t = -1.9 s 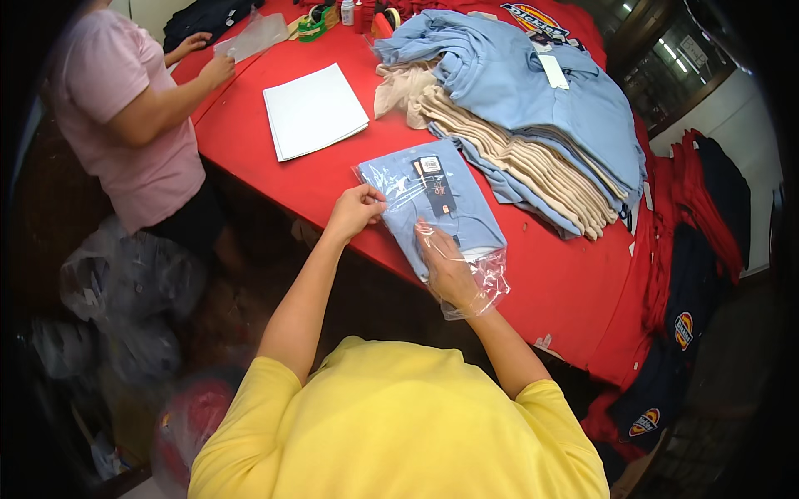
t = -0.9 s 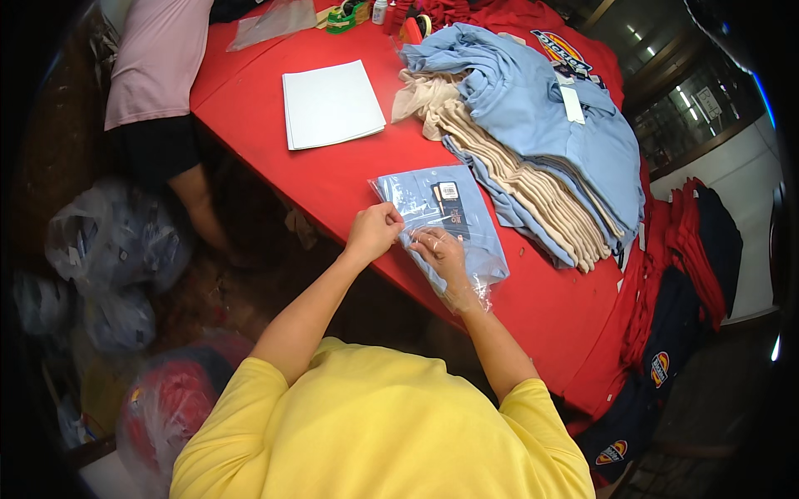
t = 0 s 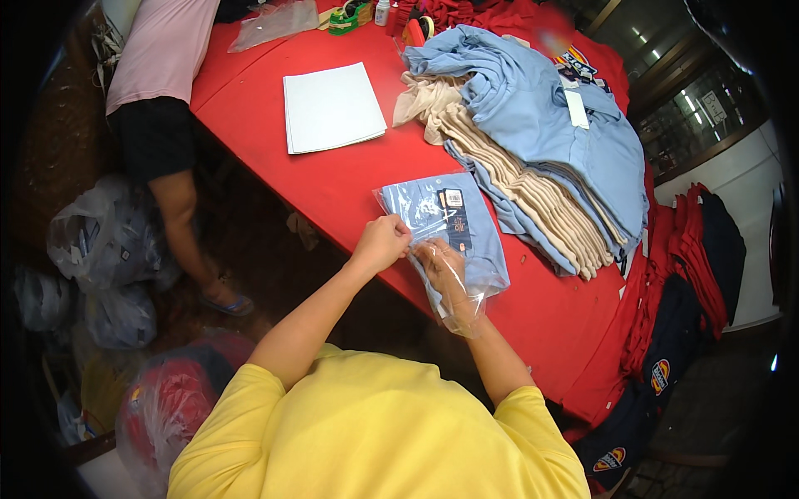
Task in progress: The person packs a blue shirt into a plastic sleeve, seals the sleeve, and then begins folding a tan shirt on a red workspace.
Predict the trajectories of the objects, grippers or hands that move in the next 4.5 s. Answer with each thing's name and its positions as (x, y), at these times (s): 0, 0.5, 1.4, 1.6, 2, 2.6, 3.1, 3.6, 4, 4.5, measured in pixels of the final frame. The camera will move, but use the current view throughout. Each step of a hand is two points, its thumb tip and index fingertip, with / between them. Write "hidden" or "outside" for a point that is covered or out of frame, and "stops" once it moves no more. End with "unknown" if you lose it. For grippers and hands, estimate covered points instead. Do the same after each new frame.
folded blue shirt in clear plastic sleeve: (444, 237) (447, 241) (403, 212) (411, 216) (410, 207) stops
left hand: (408, 236)/(406, 235) (397, 223)/(395, 219) (394, 263)/(405, 232) (482, 233)/(484, 211) (627, 214)/(627, 205) (624, 219)/(615, 208) (625, 214)/(617, 205) (615, 211)/(609, 204) stops
right hand: (415, 252)/(416, 248) (426, 289)/(427, 281) (578, 314)/(577, 318) (623, 254)/(630, 246) (643, 219)/(645, 218) (630, 219)/(628, 221) (623, 223)/(627, 223) (616, 230)/(622, 229) stops

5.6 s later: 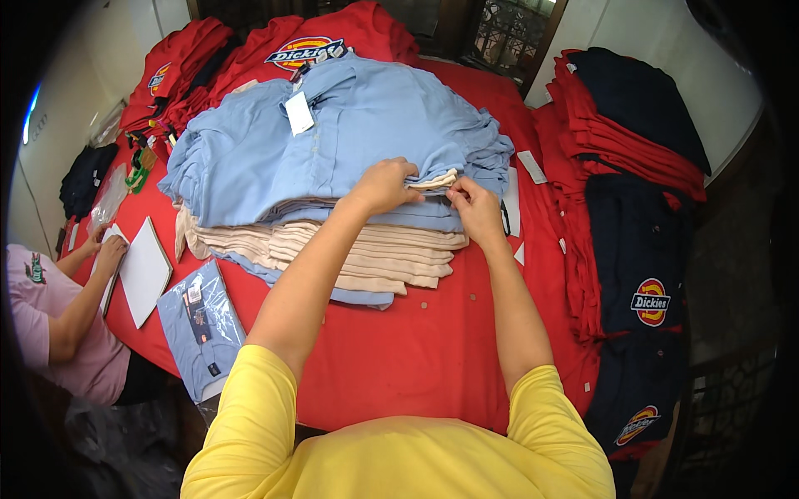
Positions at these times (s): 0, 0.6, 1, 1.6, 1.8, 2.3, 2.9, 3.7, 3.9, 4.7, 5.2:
left hand: (419, 197)/(413, 176) (414, 183)/(406, 165) (424, 204)/(421, 174) (422, 210)/(430, 188) (422, 209)/(424, 188) (363, 176)/(362, 164) (444, 166)/(434, 165) (428, 175)/(418, 173) (429, 180)/(419, 178) stops
right hand: (449, 191)/(452, 192) (449, 197)/(454, 196) (473, 190)/(473, 182) (473, 199)/(471, 187) (471, 194)/(472, 187) (469, 199)/(466, 188) (467, 179)/(470, 171) (449, 190)/(453, 188) (448, 192)/(451, 187) (450, 203)/(453, 197) (450, 194)/(453, 188)

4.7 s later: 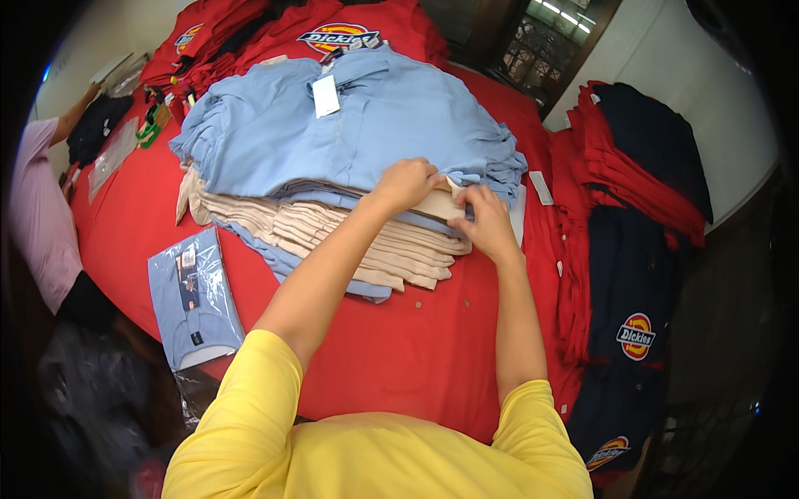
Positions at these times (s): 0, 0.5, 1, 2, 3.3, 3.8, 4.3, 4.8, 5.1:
stack of blue and tan shirts: (350, 158) (343, 160) stops
left hand: (445, 186)/(437, 181) (443, 184)/(438, 178) (439, 184)/(432, 178) (432, 195)/(435, 176) (394, 247)/(396, 231) (387, 256)/(394, 235) (404, 232)/(409, 210) (404, 235)/(410, 214) (402, 235)/(408, 216)
right hand: (463, 209)/(466, 204) (465, 200)/(469, 195) (461, 204)/(466, 194) (452, 212)/(456, 205) (447, 199)/(437, 194) (444, 174)/(444, 171) (435, 201)/(437, 197) (438, 195)/(438, 191) (439, 203)/(435, 199)

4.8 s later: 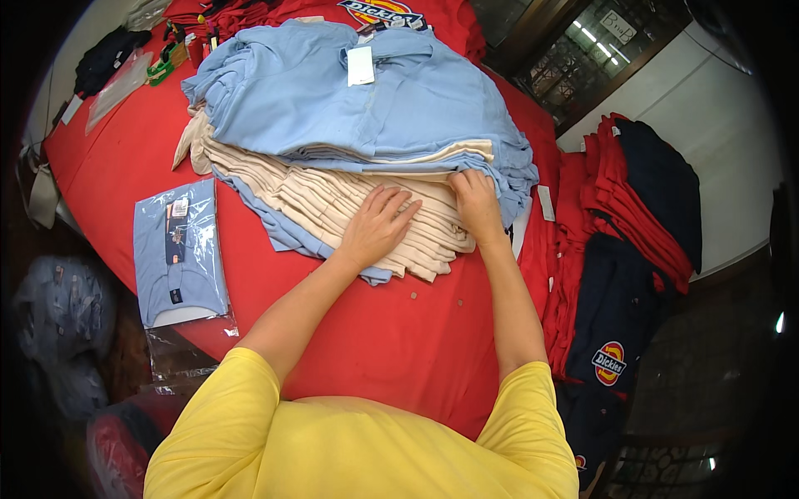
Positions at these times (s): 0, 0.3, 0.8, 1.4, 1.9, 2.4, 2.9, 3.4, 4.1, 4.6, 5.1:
left hand: (407, 222)/(418, 202) (405, 222)/(416, 204) (404, 223)/(414, 206) (404, 223)/(413, 207) (403, 223)/(407, 211) (391, 237)/(400, 219) (384, 237)/(395, 221) (382, 240)/(387, 222) (375, 248)/(385, 230) stops
right hand: (448, 189)/(448, 185) (448, 197)/(445, 192) (448, 197)/(452, 194) (443, 199)/(448, 189) (442, 195)/(445, 192) (437, 207)/(441, 199) (432, 209)/(436, 209) (424, 223)/(426, 218) (423, 222)/(429, 209) (417, 228)/(419, 226) (416, 229)/(422, 223)

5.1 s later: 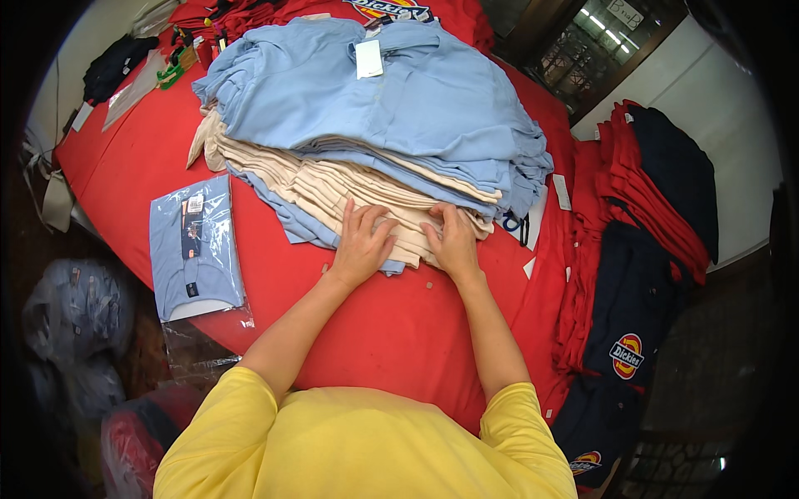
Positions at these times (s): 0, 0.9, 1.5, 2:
left hand: (393, 237)/(396, 223) (382, 250)/(384, 240) (380, 250)/(384, 236) (379, 253)/(382, 245)
right hand: (433, 218)/(438, 212) (439, 219)/(443, 216) (424, 238)/(427, 230) (423, 230)/(430, 219)

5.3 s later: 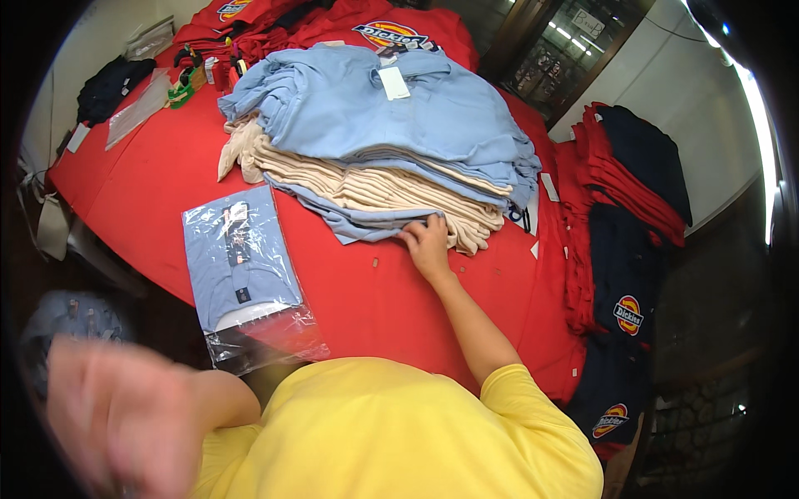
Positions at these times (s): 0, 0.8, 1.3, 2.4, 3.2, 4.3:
stack of blue and tan shirts: (381, 135) (382, 136) (387, 135) (404, 136) stops
left hand: (112, 449)/(99, 421) (361, 148)/(358, 157) (359, 170)/(356, 180) (359, 218)/(345, 227) stops
right hand: (405, 235)/(410, 231) (462, 176)/(465, 182) (450, 186)/(452, 190) (433, 218)/(436, 217) stops

